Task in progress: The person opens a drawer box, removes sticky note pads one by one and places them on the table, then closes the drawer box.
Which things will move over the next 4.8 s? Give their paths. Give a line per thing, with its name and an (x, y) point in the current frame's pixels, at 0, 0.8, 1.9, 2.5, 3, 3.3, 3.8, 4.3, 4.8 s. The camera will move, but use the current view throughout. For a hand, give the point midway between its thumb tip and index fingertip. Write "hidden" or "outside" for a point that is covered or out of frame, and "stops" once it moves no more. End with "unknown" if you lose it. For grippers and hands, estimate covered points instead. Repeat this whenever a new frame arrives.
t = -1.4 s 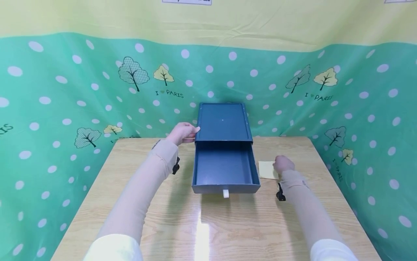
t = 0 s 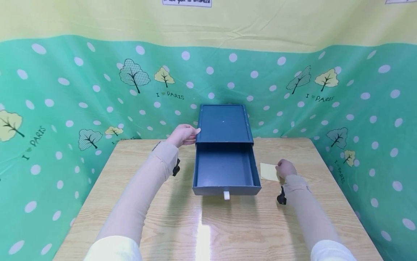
right hand: (277, 168) (276, 157) (273, 146) (260, 144) (255, 146) (251, 147) (246, 149) (238, 160) (232, 173)

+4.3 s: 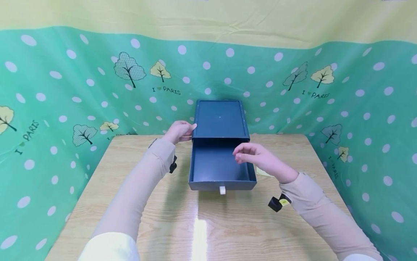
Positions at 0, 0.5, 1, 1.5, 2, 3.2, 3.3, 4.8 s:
right hand: (234, 156) (228, 168) (226, 183) (223, 199) (223, 210) (217, 196) (217, 196) (219, 192)

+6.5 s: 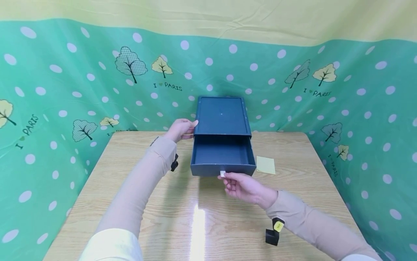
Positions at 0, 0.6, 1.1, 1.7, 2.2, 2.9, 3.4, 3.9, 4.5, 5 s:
dark blue drawer with white pull tab: (223, 156) (223, 154) (223, 151) (223, 150) (223, 148) (223, 146) (223, 145) stops
right hand: (220, 177) (221, 171) (219, 166) (220, 161) (220, 158) (219, 154) (220, 152) (219, 149) stops

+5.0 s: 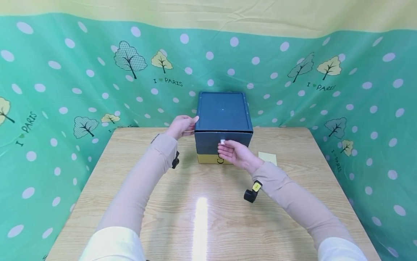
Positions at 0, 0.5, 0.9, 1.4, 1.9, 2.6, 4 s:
right hand: (221, 143) (220, 141) (220, 141) (220, 141) (220, 142) (224, 145) (220, 157)

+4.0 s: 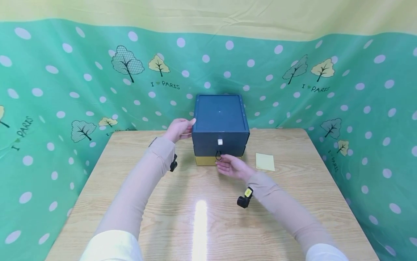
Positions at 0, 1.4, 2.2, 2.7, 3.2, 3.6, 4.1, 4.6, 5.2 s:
right hand: (218, 158) (216, 156) (216, 157) (216, 159) (216, 161) (217, 163) (217, 165) stops

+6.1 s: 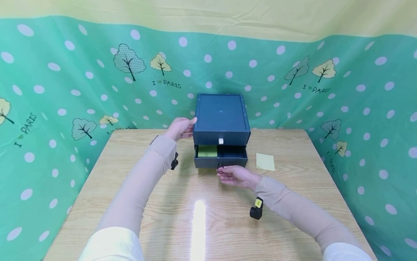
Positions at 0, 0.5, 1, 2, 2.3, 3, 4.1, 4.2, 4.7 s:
dark blue drawer with black loop handle: (221, 157) (221, 157) (221, 159) (221, 161) (221, 162) (221, 163) (221, 165) stops
right hand: (217, 172) (217, 174) (218, 176) (218, 182) (218, 183) (219, 186) (219, 190) (219, 190) (219, 193)

